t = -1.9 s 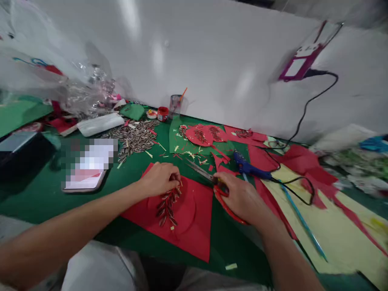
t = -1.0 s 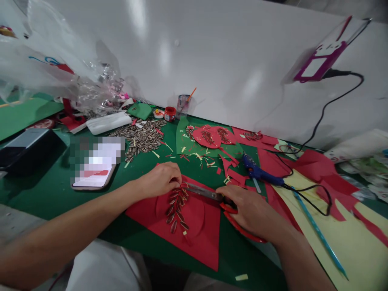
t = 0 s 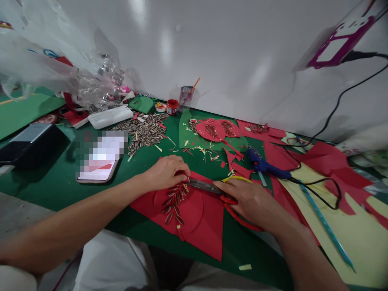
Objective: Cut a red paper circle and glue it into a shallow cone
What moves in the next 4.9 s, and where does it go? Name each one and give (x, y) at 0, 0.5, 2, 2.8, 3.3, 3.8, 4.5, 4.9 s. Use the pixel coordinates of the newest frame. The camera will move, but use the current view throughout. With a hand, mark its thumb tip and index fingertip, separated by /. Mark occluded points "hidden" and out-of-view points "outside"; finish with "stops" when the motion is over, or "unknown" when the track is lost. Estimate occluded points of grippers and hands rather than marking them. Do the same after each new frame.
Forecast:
scissors with red and yellow handles: (219, 191) (218, 191) (217, 189) (216, 187) (216, 188) (216, 188) (216, 188) (227, 176)
red paper circle with seed pattern: (178, 207) (178, 207) (178, 207) (178, 207) (178, 207) (178, 207) (170, 201) (171, 200)
left hand: (187, 177)/(189, 178) (185, 173)/(187, 178) (186, 172)/(187, 175) (185, 171)/(186, 174) (185, 166)/(187, 170) (187, 171)/(187, 174) (185, 168)/(186, 171) (183, 155)/(181, 159)
right hand: (227, 194)/(214, 184) (226, 195)/(211, 184) (222, 193)/(211, 181) (222, 194)/(211, 182) (221, 194)/(211, 181) (220, 192)/(210, 181) (219, 193)/(209, 179) (232, 183)/(222, 166)

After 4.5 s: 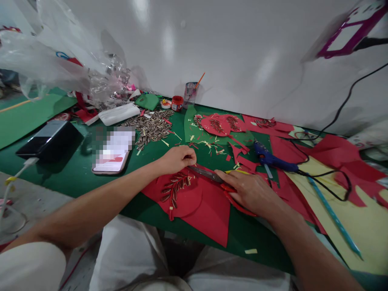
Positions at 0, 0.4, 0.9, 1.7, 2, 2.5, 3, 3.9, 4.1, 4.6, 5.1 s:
scissors with red and yellow handles: (222, 180) (233, 168) (259, 156) (253, 157) (254, 158) (250, 158) (247, 157) (262, 162) (261, 162) (262, 160) (245, 163)
red paper circle with seed pattern: (179, 191) (179, 191) (179, 191) (179, 191) (185, 192) (187, 188) (189, 187) (212, 158) (215, 164) (206, 157) (198, 146)
rectangular red paper sheet: (190, 199) (190, 199) (190, 199) (194, 195) (201, 192) stops
left hand: (192, 161)/(193, 164) (189, 149)/(188, 152) (191, 150)/(189, 149) (157, 225)/(167, 187) (184, 233)/(180, 192) (185, 172)/(187, 168) (186, 174)/(184, 171) (199, 152)/(201, 149) (202, 156)/(206, 155) (205, 160)/(206, 153) (197, 148)/(196, 141)
right hand: (226, 184)/(215, 172) (238, 175)/(228, 159) (256, 162)/(254, 144) (253, 163)/(249, 149) (256, 163)/(250, 150) (252, 165)/(246, 151) (249, 166)/(244, 151) (250, 158)/(246, 160) (246, 165)/(246, 158) (250, 161)/(249, 155) (243, 172)/(240, 159)

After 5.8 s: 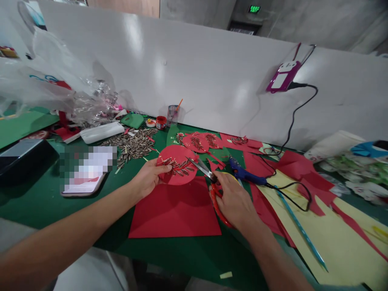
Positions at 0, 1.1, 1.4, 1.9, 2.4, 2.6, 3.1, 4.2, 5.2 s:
red paper circle with seed pattern: (177, 165) (176, 165) (176, 166) (175, 165) (175, 165) (175, 165) (176, 166) (176, 164) (172, 158)
left hand: (173, 167)/(173, 162) (172, 168)/(172, 162) (172, 168)/(172, 163) (171, 168)/(171, 162) (172, 167)/(171, 161) (172, 167)/(172, 161) (174, 168)/(173, 162) (175, 167)/(173, 160) (171, 161)/(167, 155)

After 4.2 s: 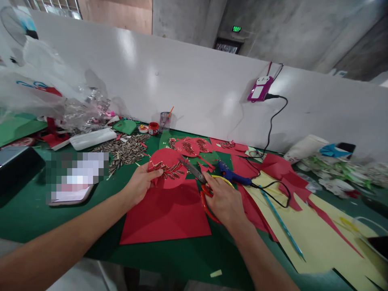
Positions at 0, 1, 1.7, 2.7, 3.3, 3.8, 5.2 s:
scissors with red and yellow handles: (203, 180) (207, 179) (205, 180) (205, 182) (213, 177) (205, 182) (191, 189)
red paper circle with seed pattern: (168, 168) (164, 162) (165, 164) (165, 165) (169, 171) (167, 206) (165, 205)
left hand: (167, 170)/(164, 164) (162, 164)/(159, 160) (164, 167)/(161, 160) (164, 168)/(161, 162) (166, 173)/(166, 168) (171, 193)/(169, 190) (144, 258)/(158, 217)
right hand: (208, 188)/(202, 173) (210, 188)/(205, 172) (209, 189)/(203, 173) (209, 189)/(203, 175) (214, 181)/(210, 169) (208, 187)/(204, 178) (193, 194)/(188, 186)

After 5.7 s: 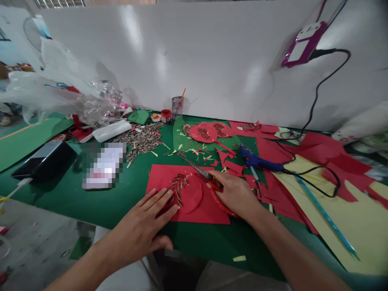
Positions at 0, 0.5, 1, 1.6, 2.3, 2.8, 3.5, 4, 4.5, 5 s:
scissors with red and yellow handles: (210, 178) (218, 176) (218, 178) (190, 227) (199, 268) (206, 275) outside outside outside (237, 172)
red paper circle with seed pattern: (182, 192) (182, 193) (182, 194) (183, 194) (185, 221) (186, 229) (185, 238) (191, 274) (195, 243) (202, 128)
rectangular red paper sheet: (186, 194) (186, 195) (186, 195) (186, 197) (188, 224) (188, 231) (188, 243) (195, 279) (200, 241) (206, 128)
left hand: (170, 245)/(180, 208) (169, 247)/(179, 210) (172, 261)/(180, 211) (174, 270)/(182, 214) (164, 268)/(181, 280) (172, 253)/(189, 266) (175, 262)/(175, 256) outside (184, 290)/(183, 268) (200, 140)/(198, 137)
right hand: (211, 183)/(206, 173) (213, 180)/(212, 167) (217, 182)/(212, 170) (204, 234)/(185, 213) (210, 278)/(193, 247) (219, 288)/(200, 254) outside/(296, 285) outside outside/(287, 253) (258, 152)/(238, 156)

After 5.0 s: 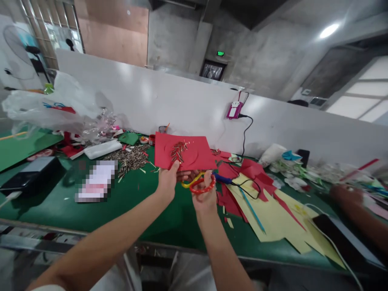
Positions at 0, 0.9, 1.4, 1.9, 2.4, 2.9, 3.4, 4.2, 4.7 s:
scissors with red and yellow handles: (200, 179) (208, 161) (202, 173) (204, 171) (223, 184) (201, 172) (223, 184) (201, 186) (197, 180)
red paper circle with seed pattern: (181, 153) (185, 154) (179, 175) (176, 174) (171, 168) (176, 176) (172, 172) (174, 169) (172, 165)
rectangular red paper sheet: (184, 153) (183, 155) (178, 181) (174, 179) (169, 173) (174, 179) (169, 178) (171, 175) (169, 171)
left hand: (180, 160)/(178, 159) (164, 146)/(176, 151) (166, 160)/(171, 166) (169, 172)/(172, 172) (164, 168)/(165, 167) (169, 173)/(171, 171) (164, 171)/(168, 170) (165, 168)/(166, 168) (164, 164)/(165, 164)
right hand: (208, 168)/(201, 170) (197, 154)/(207, 158) (192, 174)/(193, 167) (197, 172)/(196, 167) (220, 187)/(215, 185) (190, 173)/(191, 167) (220, 189)/(214, 180) (198, 184)/(194, 188) (195, 180)/(192, 184)

